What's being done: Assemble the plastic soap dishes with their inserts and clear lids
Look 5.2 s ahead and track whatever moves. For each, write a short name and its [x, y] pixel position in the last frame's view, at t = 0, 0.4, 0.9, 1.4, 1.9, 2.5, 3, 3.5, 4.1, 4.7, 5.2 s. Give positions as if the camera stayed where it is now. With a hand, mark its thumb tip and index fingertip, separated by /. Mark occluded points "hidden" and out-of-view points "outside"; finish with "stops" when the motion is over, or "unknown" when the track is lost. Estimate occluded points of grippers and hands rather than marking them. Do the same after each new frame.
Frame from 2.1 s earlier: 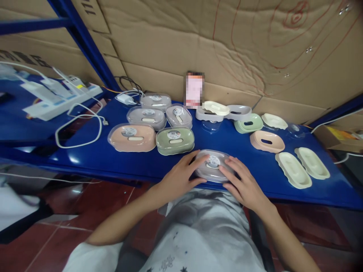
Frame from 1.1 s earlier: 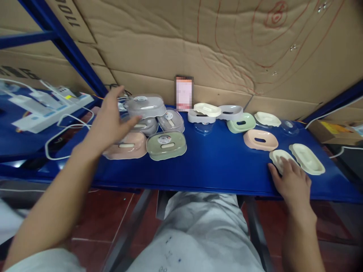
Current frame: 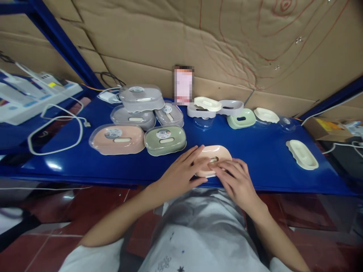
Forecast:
pink soap dish: [213, 160] [213, 160] [213, 163] [213, 162] [215, 165] [212, 167] [212, 169] [211, 169] [211, 168] [134, 117] [136, 119]
clear plastic lid: [287, 124] [287, 124] [287, 124] [260, 140] [222, 162] [214, 165] [214, 167] [212, 167] [214, 166] [134, 112] [136, 114]
cream soap dish insert: [302, 155] [302, 155] [284, 144] [288, 148] stops
left hand: [204, 178]/[211, 160] [203, 175]/[210, 161] [203, 176]/[209, 155] [203, 177]/[209, 157] [205, 179]/[203, 146] [208, 184]/[210, 150] [207, 186]/[211, 151] [207, 186]/[209, 151] [206, 186]/[206, 150] [139, 133]/[116, 101] [150, 141]/[134, 113]
right hand: [221, 175]/[208, 164] [263, 161]/[271, 146] [280, 144]/[284, 138] unknown

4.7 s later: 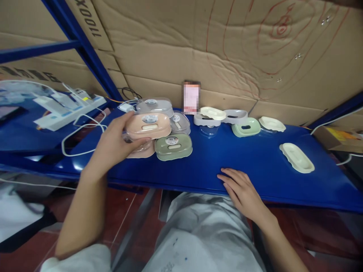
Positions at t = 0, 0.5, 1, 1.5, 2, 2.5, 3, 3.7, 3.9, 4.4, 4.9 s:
cream soap dish insert: [213, 113] [213, 113] [217, 124] [213, 161] [210, 168] [211, 167] [212, 168] [212, 168] [212, 168] hidden hidden
lavender soap dish: [235, 116] [235, 116] [235, 116] [235, 116] [229, 140] [211, 167] [212, 168] [212, 168] [211, 168] [209, 170] [207, 171]
clear plastic lid: [209, 131] [209, 131] [209, 131] [209, 131] [209, 131] [209, 131] [209, 131] [215, 131] [219, 133] [208, 162] [207, 167]
left hand: [152, 140]/[135, 113] [162, 147]/[151, 124] [204, 179]/[212, 166] [204, 179]/[208, 173] [201, 179]/[205, 156] [203, 182]/[208, 168] [203, 181]/[208, 168] [203, 183]/[209, 169] [204, 185]/[207, 169] [204, 183]/[202, 149] [205, 186]/[206, 156]
right hand: [226, 187]/[217, 177] [229, 129]/[226, 120] [227, 133]/[223, 130] [234, 138]/[232, 126] [243, 154]/[240, 147] [223, 185]/[215, 175] [229, 137]/[225, 129] [214, 141]/[219, 134] [215, 141]/[225, 135] [231, 172]/[223, 160] [220, 185]/[213, 171]

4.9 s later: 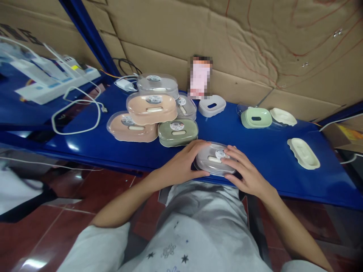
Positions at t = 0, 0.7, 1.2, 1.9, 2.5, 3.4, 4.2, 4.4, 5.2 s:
cream soap dish insert: [304, 153] [304, 153] [304, 153] [304, 153] [299, 155] [227, 164] [224, 162] stops
lavender soap dish: [216, 160] [216, 158] [215, 130] stops
clear plastic lid: [218, 156] [218, 155] [217, 127] stops
lavender soap dish: [212, 106] [212, 106] [212, 106] [248, 129] [224, 163] [230, 165] [226, 163] stops
clear plastic lid: [242, 110] [242, 110] [242, 110] [242, 110] [242, 110] [242, 110] [242, 110] [249, 111] [265, 166]
light green soap dish: [256, 118] [256, 118] [256, 118] [256, 118] [256, 118] [256, 118] [242, 125] stops
left hand: [210, 175]/[213, 144] [209, 173]/[214, 145] [209, 179]/[217, 168] [210, 177]/[222, 158] [210, 177]/[213, 170] [215, 177]/[222, 170] [211, 177]/[218, 168] [211, 178]/[219, 168] [209, 173]/[218, 156]
right hand: [225, 175]/[221, 160] [223, 172]/[223, 150] [229, 138]/[230, 122] [242, 143]/[238, 134] [295, 163]/[298, 152] [237, 183]/[239, 166] [243, 135]/[235, 129] [251, 122]/[248, 113] [261, 179]/[266, 166]

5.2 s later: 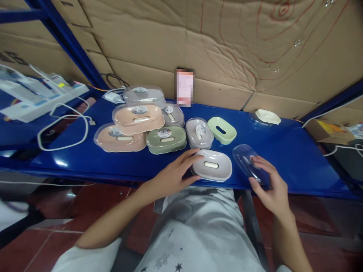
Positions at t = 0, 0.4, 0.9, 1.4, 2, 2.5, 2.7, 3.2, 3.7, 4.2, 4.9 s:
lavender soap dish: [199, 134] [199, 134] [199, 134] [199, 134] [202, 117] [204, 111] stops
clear plastic lid: [200, 131] [200, 131] [200, 131] [200, 131] [204, 113] [206, 108] stops
lavender soap dish: [212, 165] [211, 167] [213, 170] [222, 157] [236, 144] [233, 120] [231, 118] stops
clear plastic lid: [250, 164] [213, 163] [215, 167] [224, 154] [238, 141] [234, 117] stops
light green soap dish: [222, 130] [222, 130] [222, 130] [222, 130] [260, 146] [248, 165] [230, 153] [218, 145] [222, 142] [216, 141] [217, 140]
cream soap dish insert: [268, 116] [268, 116] [268, 116] [268, 116] [268, 116] [268, 116] [268, 116] [268, 125] hidden hidden [215, 140]
left hand: [198, 176]/[205, 158] [198, 178]/[204, 152] [197, 178]/[207, 159] [198, 173]/[206, 157] [227, 153]/[228, 132] [233, 130]/[240, 119] [238, 145]/[241, 137] [216, 158]/[219, 151] [218, 156]/[222, 149] [211, 153]/[217, 143] [210, 150]/[217, 144]
right hand: [248, 177]/[251, 164] [221, 182]/[211, 174] [217, 189]/[209, 180] [233, 160]/[225, 144] [260, 161]/[263, 152] [256, 187]/[255, 172] [249, 163]/[244, 150] [261, 131]/[261, 131] [241, 155]/[243, 138] [222, 150]/[217, 140] [255, 124]/[262, 116]

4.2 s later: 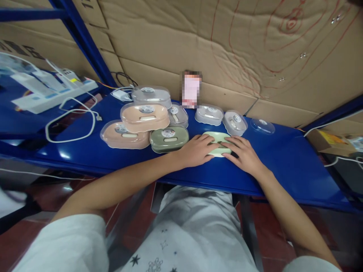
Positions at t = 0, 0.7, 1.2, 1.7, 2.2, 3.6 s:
lavender soap dish: [235, 123] [235, 123] [235, 123] [235, 123] [235, 123] [231, 130]
clear plastic lid: [236, 120] [236, 120] [236, 120] [236, 120] [236, 120] [233, 128]
light green soap dish: [219, 144] [220, 143] [222, 148] [221, 147] [225, 147] [262, 124]
clear plastic lid: [263, 125] [263, 127] [272, 124] [221, 143] [225, 143] [263, 121]
left hand: [213, 156]/[219, 146] [213, 153]/[220, 147] [215, 159]/[218, 130] [215, 159]/[219, 128] [216, 157]/[223, 133] [217, 166]/[225, 160]
right hand: [224, 154]/[220, 143] [258, 130]/[264, 123] [260, 132]/[273, 117] [223, 157]/[220, 140] [226, 159]/[224, 140] [237, 133]/[236, 124]

